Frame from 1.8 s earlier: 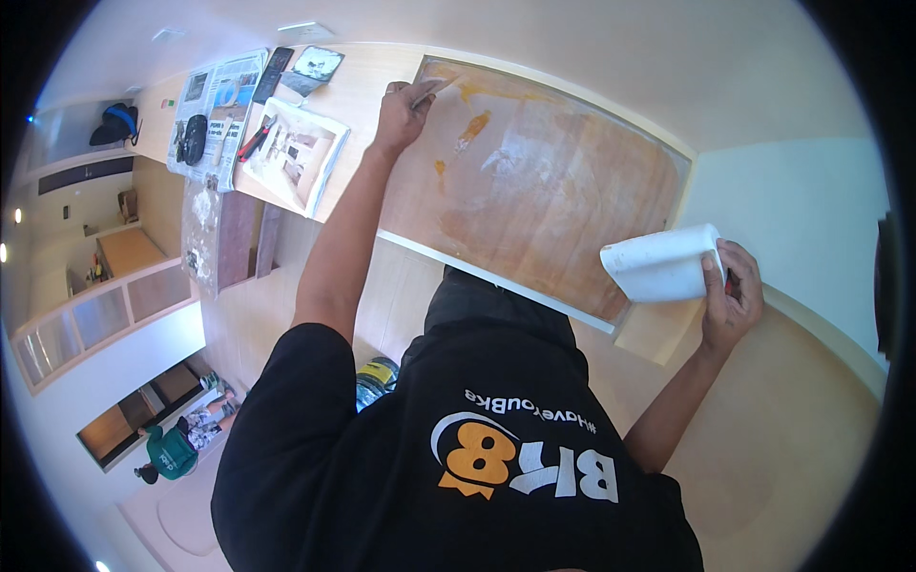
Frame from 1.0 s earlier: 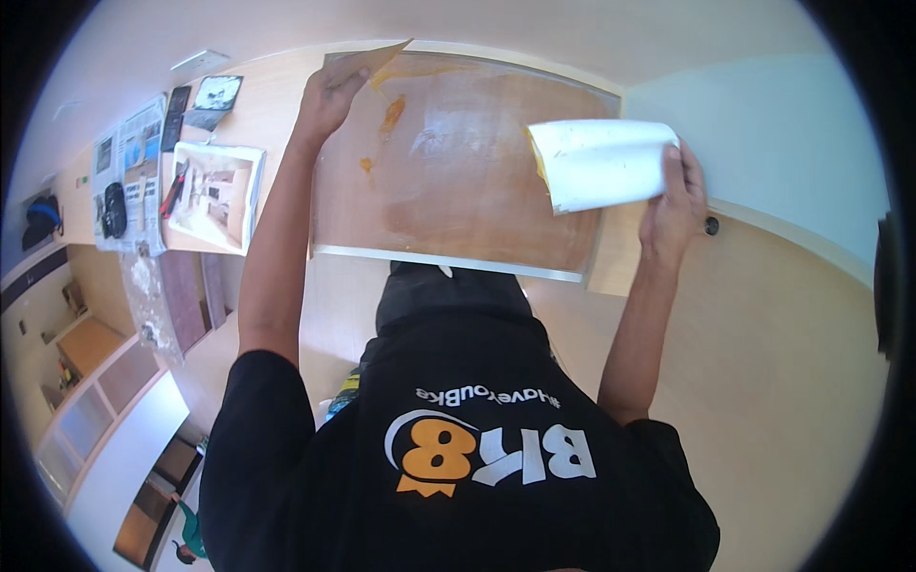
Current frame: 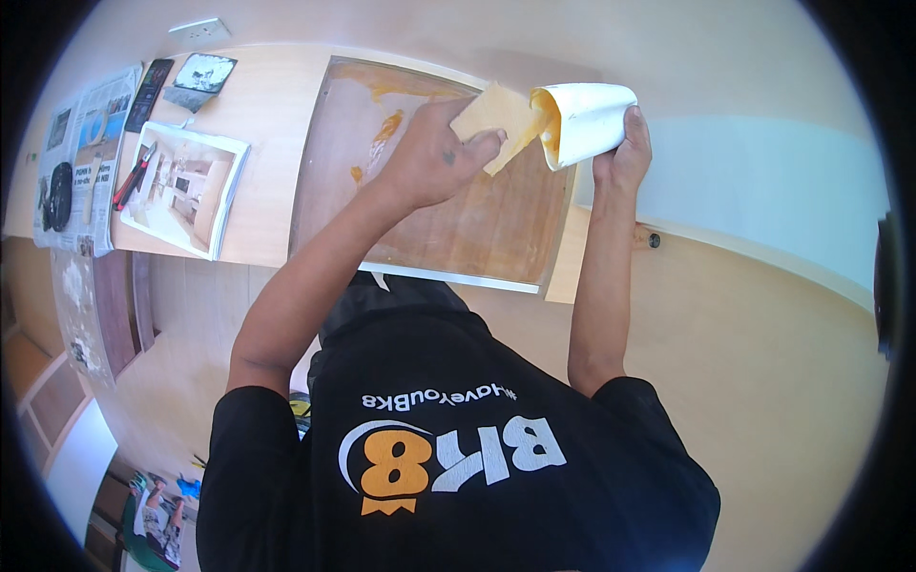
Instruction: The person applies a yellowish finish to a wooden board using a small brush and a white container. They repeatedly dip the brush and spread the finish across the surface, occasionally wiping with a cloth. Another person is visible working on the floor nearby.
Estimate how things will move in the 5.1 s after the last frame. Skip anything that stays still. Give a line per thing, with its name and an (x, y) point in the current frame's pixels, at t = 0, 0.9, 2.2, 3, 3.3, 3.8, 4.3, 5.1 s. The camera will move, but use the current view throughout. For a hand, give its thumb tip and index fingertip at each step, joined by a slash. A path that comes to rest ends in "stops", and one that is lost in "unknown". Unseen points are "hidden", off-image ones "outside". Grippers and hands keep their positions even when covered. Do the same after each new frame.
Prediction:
flat tan spreader card: (495, 123) (485, 152) (581, 159) (323, 199) (322, 155) (354, 108) (331, 73) (358, 54)
white plastic container of yellow finish: (584, 122) (562, 114) (629, 135) (595, 213) (568, 234) (544, 234) (504, 251) (492, 286)
left hand: (499, 135)/(495, 123) (485, 151)/(484, 139) (589, 178)/(576, 152) (327, 204)/(321, 197) (319, 170)/(315, 154) (343, 116)/(354, 101) (340, 80)/(345, 64) (349, 52)/(360, 41)
right hand: (635, 110)/(622, 97) (614, 108)/(608, 98) (656, 123)/(641, 102) (640, 222)/(649, 213) (605, 242)/(616, 232) (583, 241)/(595, 229) (552, 268)/(563, 262) (538, 309)/(549, 304)

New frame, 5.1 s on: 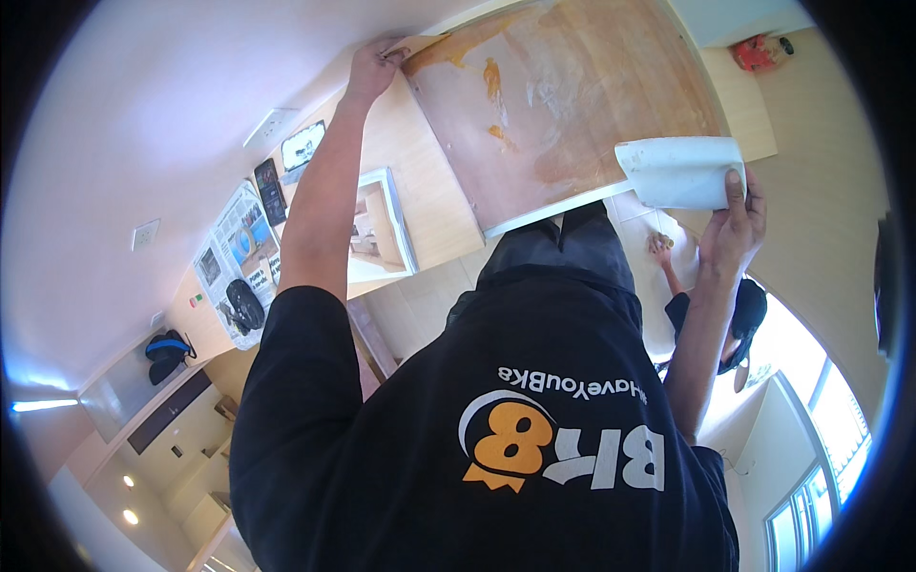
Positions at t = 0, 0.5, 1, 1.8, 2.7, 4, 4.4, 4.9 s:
flat tan spreader card: (414, 47) (412, 53) (418, 59) (440, 89) (408, 63) (483, 63) (499, 71) (528, 95)
white plastic container of yellow finish: (680, 172) (678, 173) (675, 174) (676, 176) (678, 175) (670, 154) stops
left hand: (404, 51)/(405, 38) (403, 57)/(402, 44) (408, 66)/(406, 53) (429, 105)/(432, 92) (420, 65)/(415, 51) (469, 72)/(477, 55) (481, 81)/(496, 63) (513, 105)/(526, 94)
right hand: (734, 176)/(741, 167) (730, 174)/(738, 164) (728, 174)/(735, 164) (730, 179)/(737, 168) (733, 181)/(739, 171) (728, 159)/(733, 150) stops

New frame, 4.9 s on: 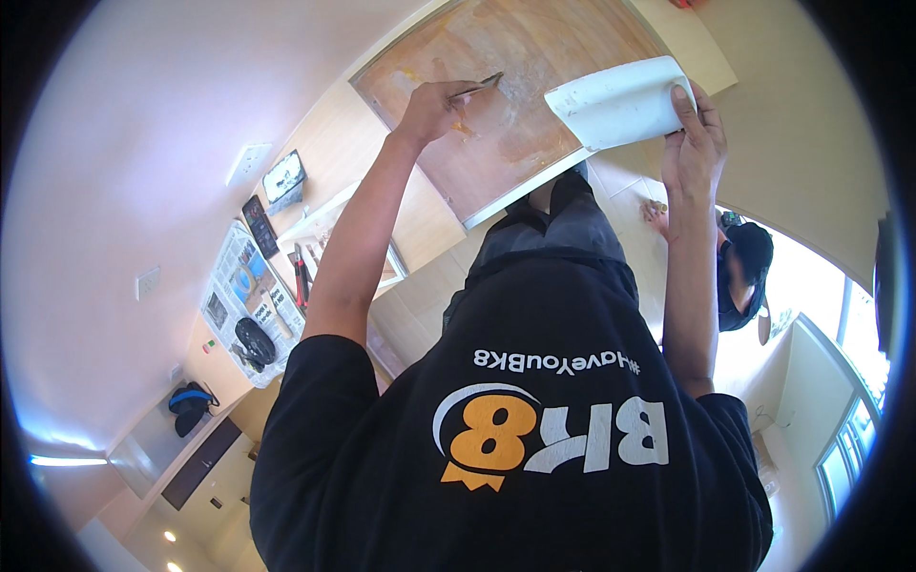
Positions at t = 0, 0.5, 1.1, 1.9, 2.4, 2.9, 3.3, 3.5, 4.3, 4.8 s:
flat tan spreader card: (478, 86) (499, 123) (441, 156) (389, 74) (402, 77) (423, 96) (440, 112) (454, 126) (470, 196) (409, 142)
white plastic container of yellow finish: (621, 103) (621, 103) (626, 110) (623, 112) (618, 107) (609, 103) (607, 103) (602, 100) (601, 98) (592, 90)
left hand: (466, 98)/(477, 85) (475, 139)/(500, 125) (426, 164)/(446, 150) (382, 79)/(377, 67) (387, 86)/(389, 73) (409, 108)/(418, 95) (422, 126)/(437, 113) (423, 145)/(448, 128) (440, 209)/(467, 194) (404, 142)/(404, 134)
right hand: (678, 89)/(684, 81) (680, 92)/(685, 82) (681, 99)/(689, 89) (679, 95)/(680, 81) (673, 87)/(677, 76) (666, 82)/(670, 70) (662, 81)/(668, 71) (657, 75)/(665, 66) (654, 75)/(662, 64) (646, 60)/(652, 50)

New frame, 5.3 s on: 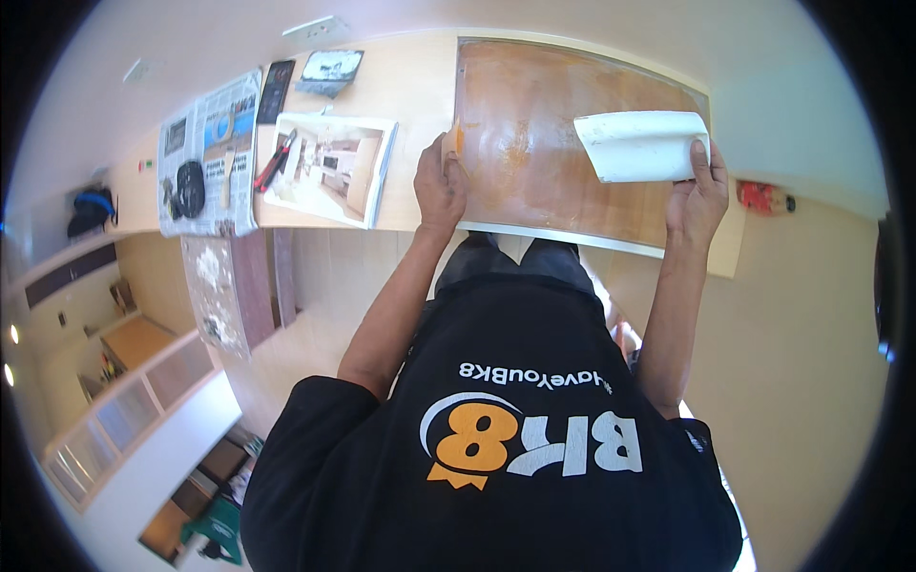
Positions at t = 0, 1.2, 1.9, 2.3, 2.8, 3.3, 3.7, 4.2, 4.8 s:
flat tan spreader card: (452, 142) (453, 213) (509, 202) (464, 201) (517, 207) (591, 207) (430, 169) (449, 159) (457, 132)
white plastic container of yellow finish: (643, 146) (640, 123) (640, 120) (643, 119) (644, 118) stops
left hand: (450, 156)/(442, 136) (455, 220)/(449, 198) (516, 231)/(517, 206) (464, 215)/(460, 196) (523, 241)/(526, 214) (583, 219)/(572, 203) (429, 182)/(418, 167) (464, 191)/(459, 160) (460, 159)/(462, 135)
right hand: (697, 143)/(704, 138) (685, 97)/(680, 84) (685, 94)/(678, 83) (688, 95)/(681, 83) (689, 94)/(683, 83) stops

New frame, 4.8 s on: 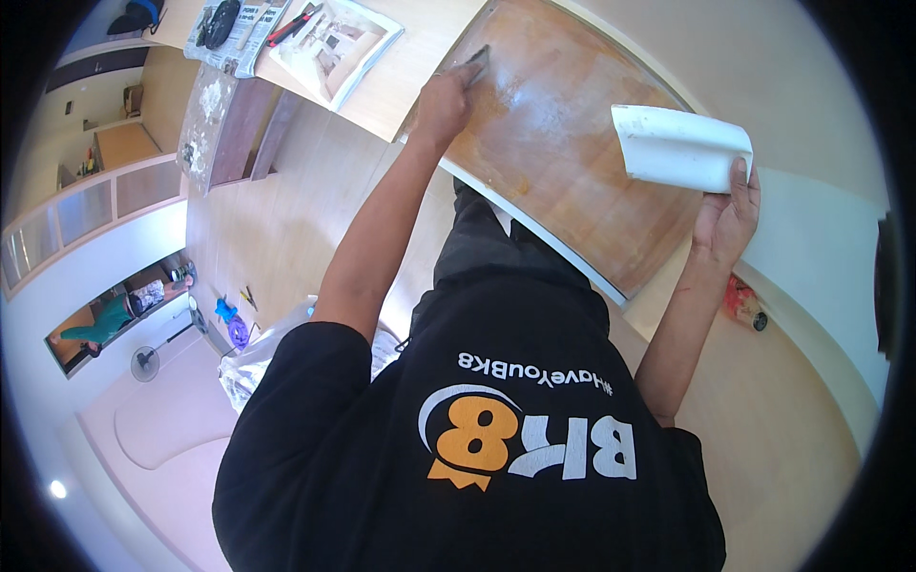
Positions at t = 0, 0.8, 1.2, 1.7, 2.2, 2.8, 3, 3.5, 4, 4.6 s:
flat tan spreader card: (477, 61) (444, 104) (456, 116) (559, 149) (580, 182) (585, 203) (580, 202) (561, 189) (544, 175) (508, 144)
white plastic container of yellow finish: (681, 149) (680, 171) (659, 196) (629, 295) (534, 365) (412, 381) (415, 386) (432, 391) (435, 387) (440, 387)
left hand: (465, 87)/(481, 66) (442, 98)/(444, 72) (452, 106)/(463, 93) (557, 150)/(569, 153) (580, 178)/(601, 182) (591, 197)/(599, 213) (590, 195)/(596, 212) (569, 187)/(576, 202) (552, 166)/(559, 180) (530, 130)/(530, 155)
right hand: (739, 162)/(742, 152) (735, 199)/(738, 190) (668, 237)/(665, 224) (615, 320)/(615, 303) (512, 374)/(520, 361) (390, 374)/(405, 360) (396, 378)/(408, 367) (409, 385)/(423, 371) stops

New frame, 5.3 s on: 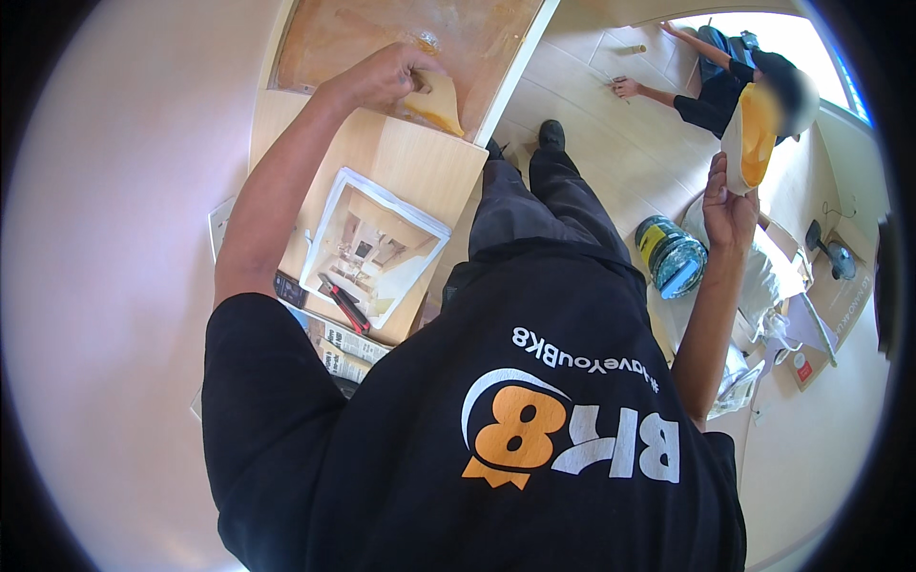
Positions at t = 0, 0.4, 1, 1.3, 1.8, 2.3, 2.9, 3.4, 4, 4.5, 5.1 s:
flat tan spreader card: (432, 100) (415, 96) (307, 63) (306, 67) (301, 129) (324, 118) (290, 96) (304, 93) (360, 81) (328, 35) (392, 95)
white plastic container of yellow finish: (750, 139) (751, 149) (734, 126) (719, 82) outside outside outside outside outside outside outside
left hand: (394, 82)/(440, 80) (385, 82)/(418, 79) (309, 57)/(315, 41) (302, 68)/(294, 60) (295, 140)/(286, 138) (329, 122)/(316, 120) (302, 94)/(282, 97) (327, 95)/(302, 96) (384, 76)/(375, 76) (334, 33)/(318, 43) (401, 98)/(384, 107)
right hand: (748, 169)/(730, 151) (748, 179)/(733, 160) (741, 157)/(726, 144) (737, 111)/(717, 93) outside outside outside unknown

